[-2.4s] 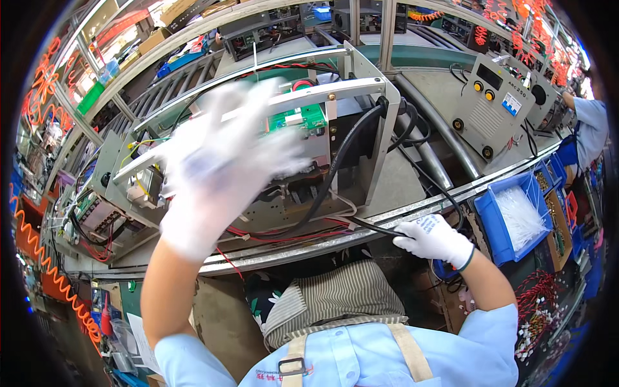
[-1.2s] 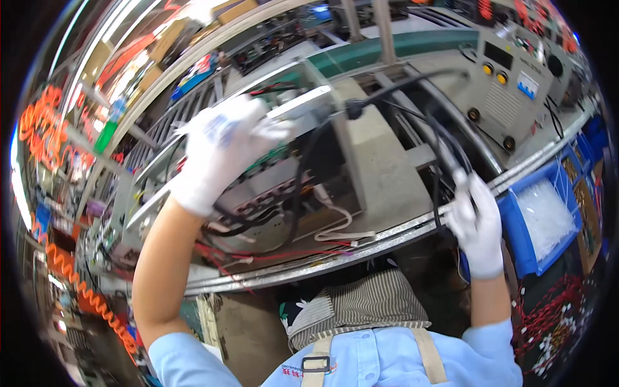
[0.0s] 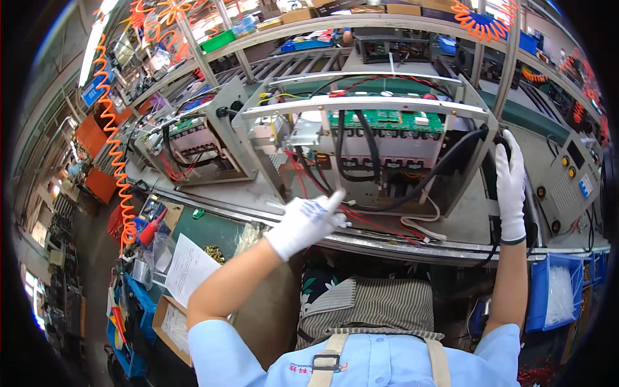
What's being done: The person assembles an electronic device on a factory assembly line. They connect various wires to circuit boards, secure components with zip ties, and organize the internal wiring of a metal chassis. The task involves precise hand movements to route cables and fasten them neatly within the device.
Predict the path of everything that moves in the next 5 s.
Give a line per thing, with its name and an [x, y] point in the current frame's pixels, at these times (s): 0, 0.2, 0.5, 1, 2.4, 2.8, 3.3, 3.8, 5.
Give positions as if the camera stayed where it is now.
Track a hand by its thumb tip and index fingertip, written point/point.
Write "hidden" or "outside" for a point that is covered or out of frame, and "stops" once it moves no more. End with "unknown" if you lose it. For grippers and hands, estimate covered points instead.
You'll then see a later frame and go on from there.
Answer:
thick black power cable: [486, 132] [495, 136] [492, 132] [497, 134] [494, 135] [500, 140] [501, 141] [496, 145] [496, 145]
white-sleeved wire harness: [416, 219] [416, 219] [416, 219] [416, 219] [416, 219] [416, 219] [416, 219] [416, 219] [430, 212]
loose red wires: [343, 210] [343, 210] [310, 188] [305, 209] [312, 202] stops
bunch of white zip ties: [324, 209] [308, 198] [287, 182] [299, 180] [293, 153] [294, 132] [301, 128] [403, 249] [397, 240]
left hand: [338, 219]/[337, 194] [344, 228]/[349, 211] [298, 175]/[295, 152] [316, 190]/[317, 200] [318, 155]/[330, 131] [310, 131]/[317, 114] [311, 130]/[306, 118] [396, 249]/[409, 238] [413, 251]/[413, 260]
right hand: [501, 150]/[506, 136] [513, 149]/[506, 150] [507, 149]/[498, 154] [505, 147]/[508, 125] [522, 160]/[524, 139] [516, 149]/[512, 146] [515, 154]/[514, 153] [438, 256]/[441, 232] [434, 224]/[423, 222]

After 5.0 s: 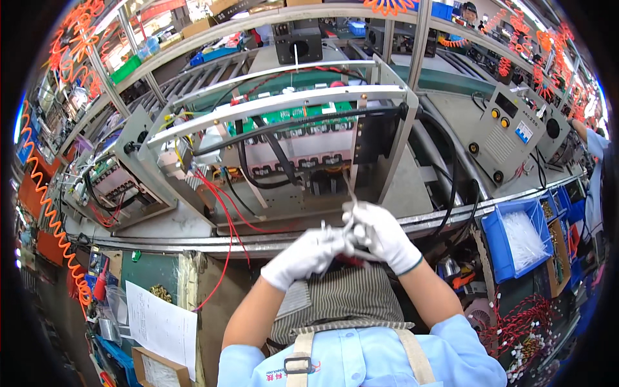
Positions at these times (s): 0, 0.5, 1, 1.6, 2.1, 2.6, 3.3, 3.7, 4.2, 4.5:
white-sleeved wire harness: [352, 198] [335, 220] [312, 127] [297, 122] [316, 111] [314, 88] [322, 44] [303, 80] [297, 87] [286, 87]
bunch of white zip ties: [324, 237] [269, 343] [281, 56] [308, 71] [321, 76] [311, 59] [346, 8] [210, 63] [199, 87] [195, 90]
left hand: [344, 243]/[348, 252] [264, 339]/[287, 325] [269, 72]/[263, 77] [298, 96]/[314, 99] [313, 93]/[326, 98] [309, 73]/[310, 83] outside [272, 76]/[263, 73] [263, 84]/[262, 78] [260, 94]/[266, 87]
right hand: [359, 209]/[347, 210] [292, 310]/[288, 293] [326, 125]/[321, 141] [316, 117]/[316, 127] [314, 119]/[312, 125] [319, 122]/[314, 126] [316, 68]/[307, 75] [320, 82]/[313, 84] [329, 114]/[311, 84] [332, 134]/[329, 111]

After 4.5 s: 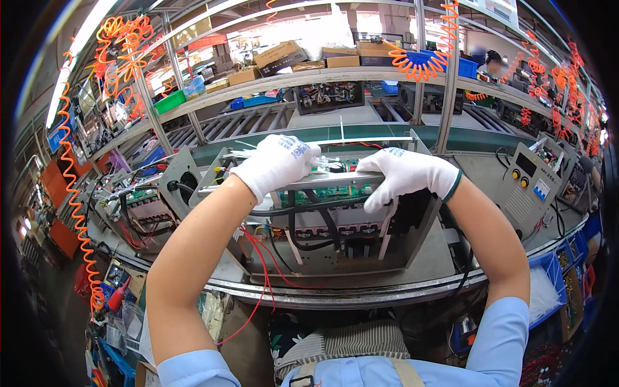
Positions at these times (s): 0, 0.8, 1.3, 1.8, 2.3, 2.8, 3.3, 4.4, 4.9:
thick black power cable: [353, 201] [355, 183] [329, 185] [350, 184] [305, 192] [307, 191] [358, 183] [308, 190] [302, 191]
white-sleeved wire harness: [331, 163] [315, 167] [313, 166] [320, 165] [321, 163] [317, 164] [323, 164] [303, 168] [288, 170]
bunch of white zip ties: [247, 151] [314, 195] [358, 224] [361, 215] [354, 200] [356, 207] [358, 214] [316, 230] [316, 239]
white zip tie: hidden hidden hidden hidden [375, 171] [380, 174] [377, 185] hidden hidden
left hand: [306, 164]/[312, 157] [328, 187]/[337, 182] [368, 190]/[374, 196] [373, 195]/[371, 188] [376, 182]/[379, 189] [377, 168]/[362, 174] [378, 203]/[379, 206] [331, 232]/[331, 224] [322, 230]/[328, 231]
right hand: [368, 211]/[367, 187] [376, 194]/[363, 181] [369, 194]/[355, 179] [381, 194]/[365, 171] [383, 194]/[363, 171] [385, 189]/[370, 177] [382, 195]/[365, 170] [332, 179]/[334, 144] [316, 197]/[330, 196]

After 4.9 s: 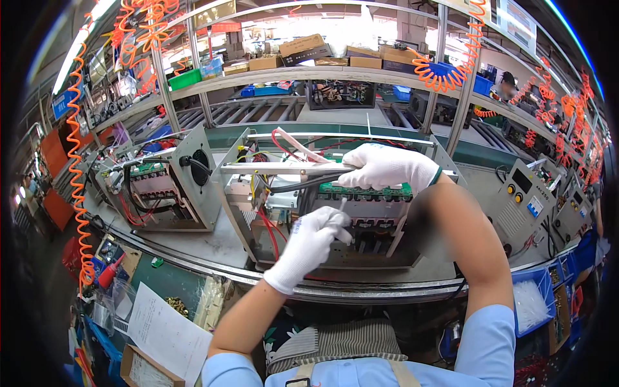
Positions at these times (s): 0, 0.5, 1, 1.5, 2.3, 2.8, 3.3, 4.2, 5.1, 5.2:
thick black power cable: [329, 178] [325, 177] [336, 175] [333, 180] [335, 173] [342, 174] [342, 174] [342, 174] [449, 190] [449, 191]
white-sleeved wire harness: [314, 157] [314, 156] [308, 159] [308, 158] [286, 142] [316, 158] [275, 130] [255, 158] [263, 160] [264, 160]
bunch of white zip ties: [334, 227] [333, 207] [313, 200] [309, 197] [274, 209] [255, 216] [255, 143] [232, 140] [281, 237] [285, 237]
white zip tie: hidden hidden hidden [326, 165] [333, 163] [346, 199] stops
left hand: [341, 219]/[345, 221] [338, 181]/[342, 182] [324, 184]/[325, 177] [322, 171]/[326, 182] [330, 159]/[331, 162] [271, 205]/[264, 187] [268, 135]/[267, 122] [228, 159]/[233, 154] [273, 193]/[281, 195] [272, 190]/[278, 193]
right hand: [341, 185]/[352, 186] [345, 180]/[328, 170] [343, 184]/[327, 161] [342, 182]/[322, 158] [344, 181]/[327, 161] [334, 145]/[326, 134] [276, 123]/[266, 119] [262, 155]/[261, 157] [290, 189]/[289, 165] [293, 188]/[291, 165]

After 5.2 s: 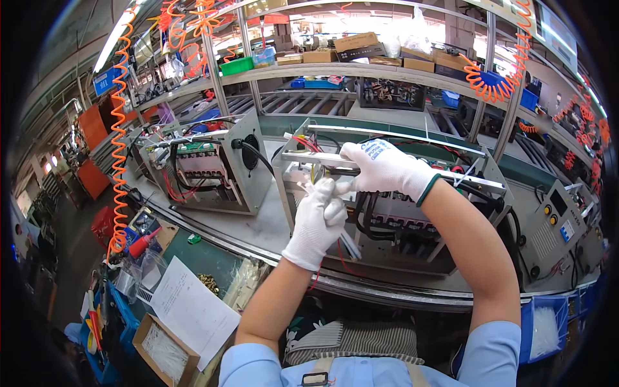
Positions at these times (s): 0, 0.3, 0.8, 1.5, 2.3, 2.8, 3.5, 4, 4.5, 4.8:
bunch of white zip ties: [337, 227] [322, 183] [329, 219] [353, 317] [326, 367] [319, 221] [321, 200] [310, 200] [313, 206] [321, 195]
left hand: [330, 180]/[336, 185] [332, 169]/[336, 172] [318, 179]/[326, 173] outside/[411, 386] [333, 371]/[378, 366] [338, 196]/[345, 195] [347, 179]/[346, 175] [340, 168]/[346, 163] [349, 166]/[349, 175] [348, 159]/[347, 168]
right hand: [349, 181]/[349, 159] [348, 177]/[355, 162] [340, 175]/[346, 160] [350, 174]/[330, 141] [355, 175]/[350, 159] [355, 175]/[348, 160] [359, 178]/[349, 155] [358, 181]/[343, 157] [360, 179]/[348, 162] [359, 179]/[345, 158]

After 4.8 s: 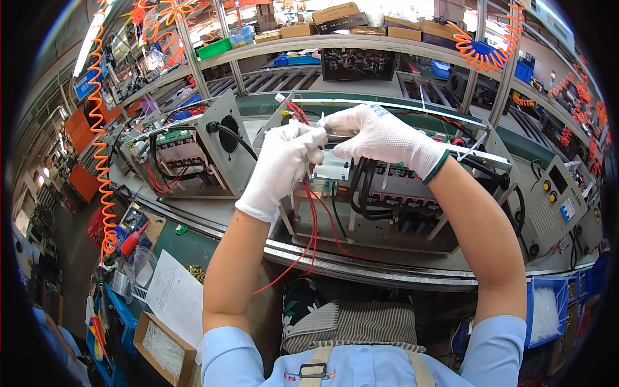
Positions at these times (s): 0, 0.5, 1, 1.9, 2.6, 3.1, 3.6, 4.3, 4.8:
thick black power cable: [503, 181] [502, 182] [496, 179] [459, 162] stops
white-sleeved wire harness: [305, 120] [283, 99] [301, 114] [466, 190] stops
loose red wires: [314, 227] [314, 227] [314, 227] [314, 227] [314, 227] [314, 227] [314, 227] [314, 227] [332, 225]
bunch of white zip ties: [295, 174] [295, 174] [298, 173] [263, 179] [254, 182] [291, 146] [333, 109] [332, 192] [328, 275]
white zip tie: [322, 124] [318, 130] [324, 134] [307, 141] stops
left hand: [322, 132]/[323, 143] [320, 120]/[323, 116] [316, 144]/[320, 142] [272, 155]/[267, 144] [261, 159]/[259, 147] [342, 129]/[344, 125] [353, 99]/[345, 113] [370, 105]/[371, 105] [342, 260]/[366, 243]
right hand: [337, 154]/[321, 132] [338, 151]/[325, 133] [334, 154]/[338, 132] [394, 103]/[400, 117] [377, 128]/[374, 129] [400, 112]/[395, 111] [468, 136]/[468, 126] [462, 139]/[459, 138] [372, 296]/[371, 260]

